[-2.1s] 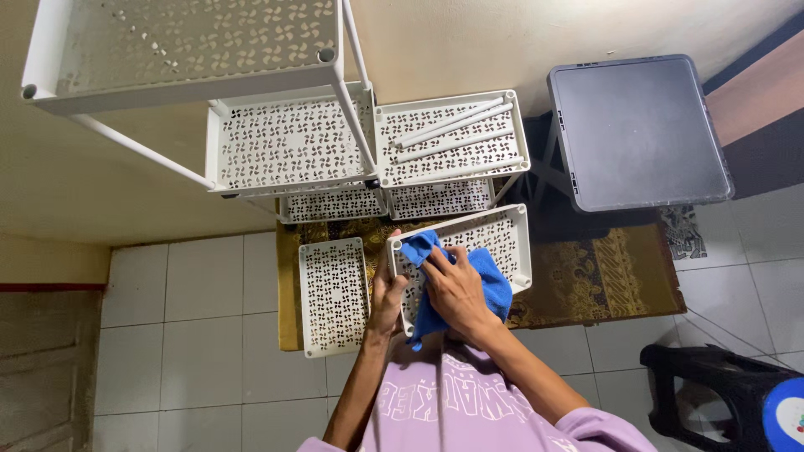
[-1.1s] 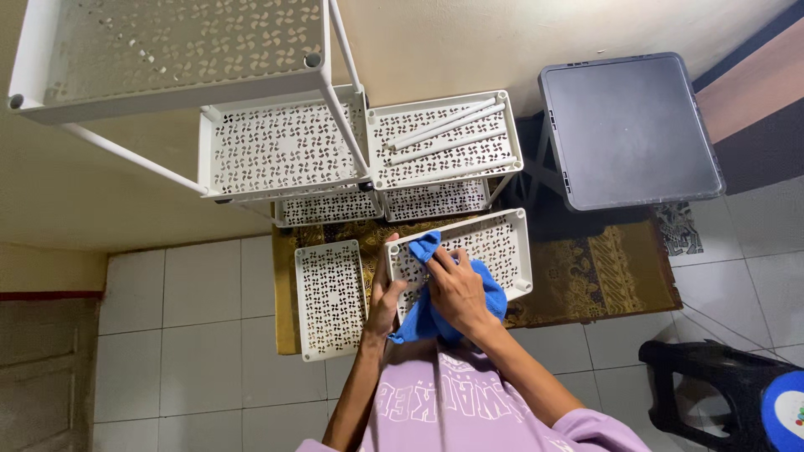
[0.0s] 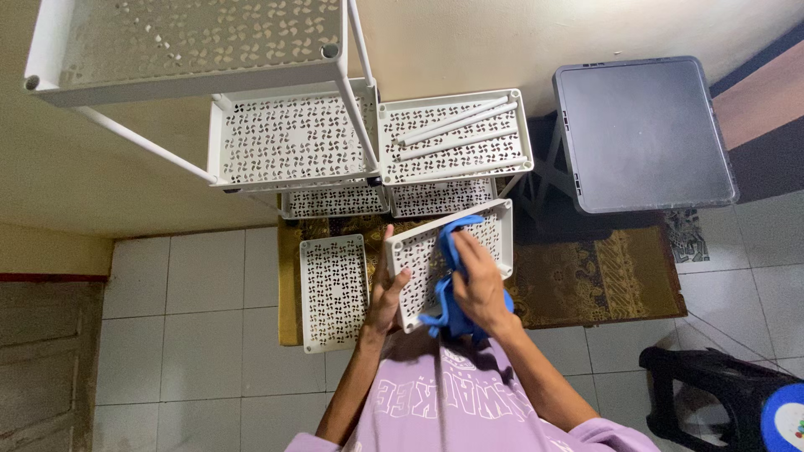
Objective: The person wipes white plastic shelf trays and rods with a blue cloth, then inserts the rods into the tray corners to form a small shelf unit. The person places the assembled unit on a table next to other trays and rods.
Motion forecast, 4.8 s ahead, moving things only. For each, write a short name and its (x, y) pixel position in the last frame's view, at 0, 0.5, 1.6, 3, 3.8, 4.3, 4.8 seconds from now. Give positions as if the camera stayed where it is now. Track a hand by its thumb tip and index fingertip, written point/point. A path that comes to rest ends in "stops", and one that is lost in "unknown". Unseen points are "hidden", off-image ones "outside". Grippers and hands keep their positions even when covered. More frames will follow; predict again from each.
white perforated plastic tray: (450, 264) (451, 263) (453, 269) (427, 259) (410, 263) (421, 269) (419, 289)
blue cloth: (457, 286) (463, 287) (458, 318) (441, 286) (456, 278) (445, 278) (481, 301)
left hand: (413, 275)/(392, 231) (405, 273)/(389, 234) (400, 276)/(390, 233) (389, 281)/(368, 239) (373, 282)/(350, 242) (378, 275)/(359, 235) (366, 285)/(356, 243)
right hand: (461, 272)/(456, 235) (458, 260)/(462, 230) (439, 304)/(431, 281) (413, 283)/(410, 263) (434, 300)/(421, 291) (416, 296)/(405, 272) (450, 273)/(439, 248)

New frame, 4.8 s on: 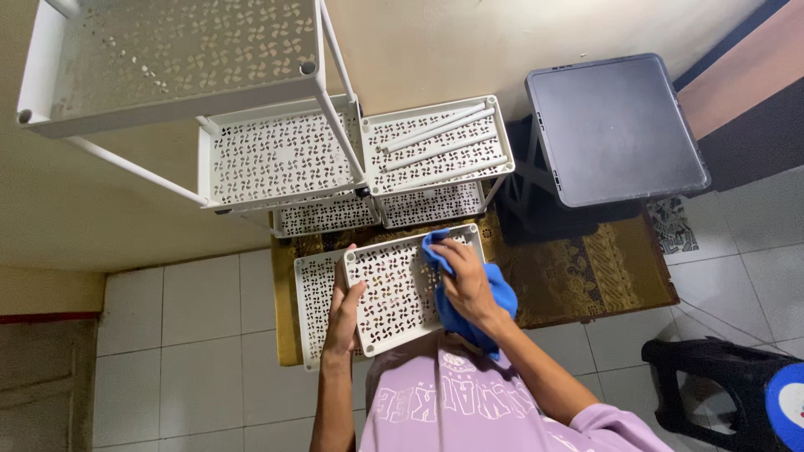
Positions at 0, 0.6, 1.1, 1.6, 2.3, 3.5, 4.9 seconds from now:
white perforated plastic tray: (416, 286) (400, 306) (407, 302) (412, 298) (424, 298) (419, 272) (394, 301)
blue cloth: (477, 295) (457, 278) (483, 278) (477, 285) (461, 309) (458, 336) (477, 310)
left hand: (363, 284)/(352, 245) (361, 307)/(362, 265) (377, 308)/(377, 274) (405, 294)/(415, 269) (417, 292)/(426, 279) (364, 254)/(359, 233) (417, 268)/(419, 253)
right hand: (446, 270)/(433, 245) (474, 254)/(469, 239) (463, 263)/(465, 247) (452, 291)/(436, 258) (455, 290)/(455, 262) (468, 295)/(462, 286) (453, 276)/(465, 247)

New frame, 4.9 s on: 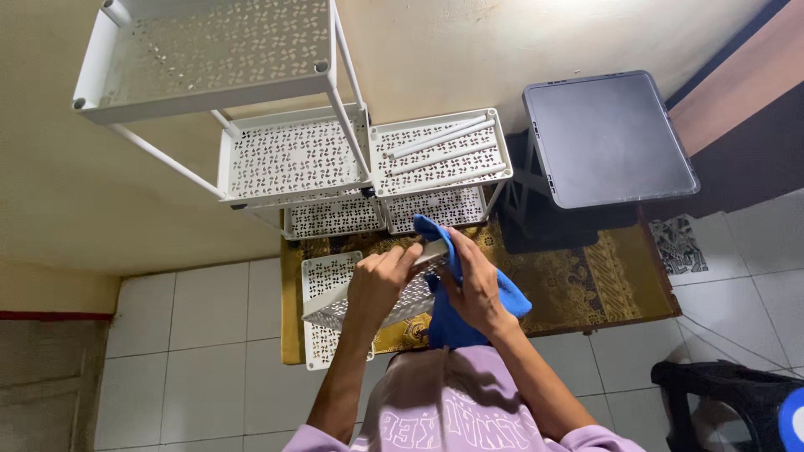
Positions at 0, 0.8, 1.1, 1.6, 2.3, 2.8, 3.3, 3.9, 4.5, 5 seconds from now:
white perforated plastic tray: (389, 291) (416, 249) (419, 237) (398, 247) (373, 255) (374, 261) (410, 285) (399, 282) (362, 262) (377, 267)
blue cloth: (467, 296) (456, 297) (442, 309) (437, 330) (478, 244) (454, 291) (470, 247) (457, 274) (450, 282) (490, 280)
left hand: (411, 261)/(413, 245) (303, 279)/(280, 254) (353, 322)/(346, 277) (345, 280)/(339, 269) (311, 263)/(321, 266) (318, 259)/(325, 257) (365, 275)/(372, 273) (356, 272)/(365, 274) (310, 268)/(320, 269) (328, 258)/(332, 255)
right hand: (444, 265)/(455, 237) (490, 254)/(496, 246) (482, 260)/(476, 251) (458, 279)/(452, 283) (511, 257)/(484, 230) (452, 284)/(451, 261) (480, 234)/(472, 231) (449, 266)/(451, 248) (444, 287)/(432, 250) (503, 259)/(497, 255)

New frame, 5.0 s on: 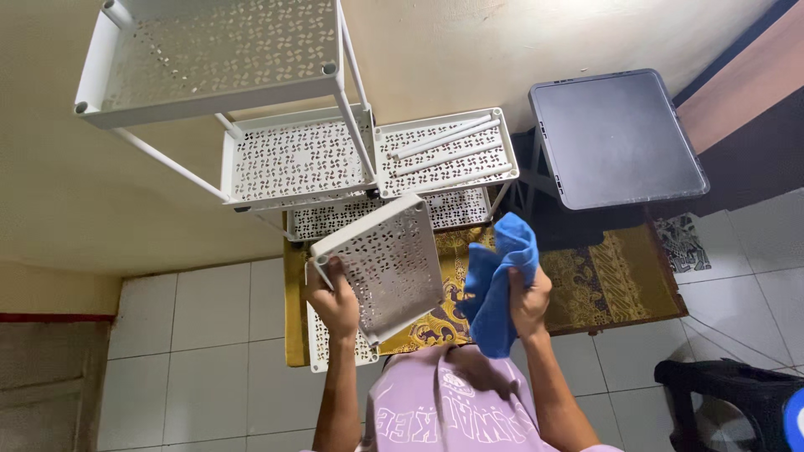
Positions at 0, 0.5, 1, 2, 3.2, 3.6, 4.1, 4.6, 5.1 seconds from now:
white perforated plastic tray: (384, 269) (417, 298) (417, 298) (401, 311) (362, 261) (373, 268) (369, 265) (358, 259) (355, 261)
blue cloth: (498, 281) (479, 257) (498, 268) (476, 300) (454, 311) (463, 236) (454, 285) (450, 258) (456, 270)
left hand: (335, 260)/(338, 257) (383, 261)/(386, 270) (407, 266)/(405, 261) (416, 274)/(422, 266) (319, 311)/(318, 296) (316, 301)/(322, 287) (312, 288)/(327, 285) (305, 279)/(320, 274) (299, 279)/(311, 269)
right hand: (511, 260)/(505, 256) (479, 251)/(473, 243) (462, 283)/(456, 246) (462, 282)/(457, 256) (496, 248)/(491, 276) (488, 252)/(468, 226) (451, 274)/(451, 257) (460, 287)/(450, 252) (461, 277)/(457, 258)

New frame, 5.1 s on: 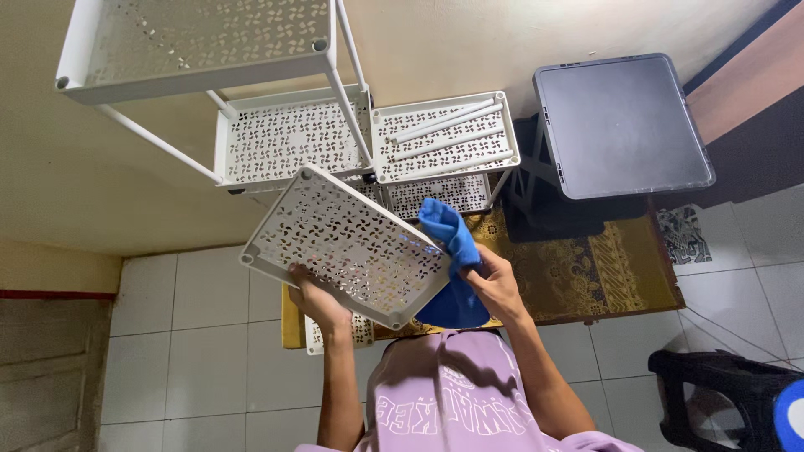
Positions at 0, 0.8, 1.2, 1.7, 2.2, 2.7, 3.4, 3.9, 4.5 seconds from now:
white perforated plastic tray: (352, 250) (364, 251) (380, 259) (417, 241) (397, 254) (411, 238) (418, 236) (404, 251) (401, 242)
blue cloth: (454, 261) (452, 273) (468, 300) (482, 276) (453, 316) (455, 298) (465, 281) (454, 320) (465, 273)
left hand: (295, 267)/(307, 257) (310, 266)/(324, 262) (329, 257)/(342, 269) (401, 302)/(385, 252) (391, 283)/(389, 264) (386, 286)/(405, 261) (387, 278)/(406, 247) (355, 279)/(383, 252) (378, 281)/(389, 249)
right hand: (458, 268)/(455, 249) (450, 267)/(455, 253) (449, 281)/(441, 256) (462, 291)/(479, 273) (450, 292)/(449, 273) (411, 298)/(379, 261) (408, 279)/(390, 246) (458, 301)/(460, 290) (484, 213)/(489, 191)

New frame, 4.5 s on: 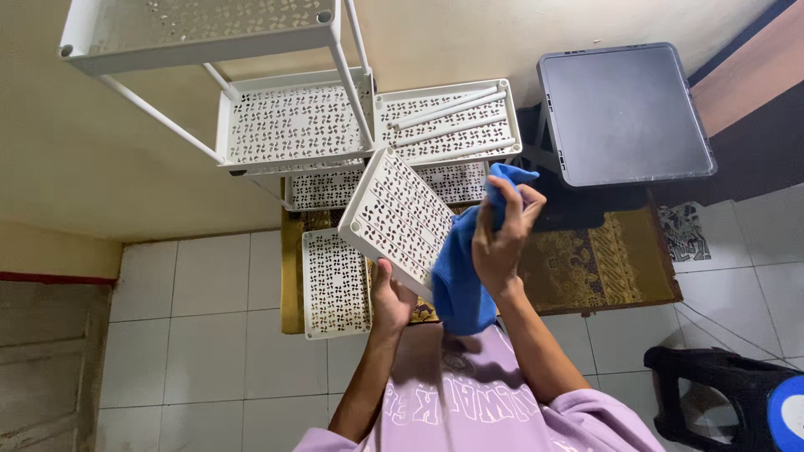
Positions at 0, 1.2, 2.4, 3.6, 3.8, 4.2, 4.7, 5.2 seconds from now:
white perforated plastic tray: (404, 229) (385, 230) (424, 248) (377, 244) (410, 255) (368, 233) (371, 232) (431, 224)
blue cloth: (467, 259) (433, 273) (454, 259) (451, 287) (443, 234) (452, 279) (452, 247) (434, 269)
left hand: (380, 265)/(392, 236) (358, 273)/(374, 244) (412, 287)/(427, 282) (347, 295)/(364, 265) (389, 288)/(403, 266) (332, 285)/(348, 251) (336, 284)/(354, 248) (416, 278)/(428, 265)
right hand: (488, 199)/(494, 177) (435, 290)/(432, 259) (445, 231)/(460, 206) (449, 257)/(459, 231) (431, 227)/(445, 200) (447, 263)/(455, 239) (444, 250)/(449, 220) (422, 260)/(432, 227)

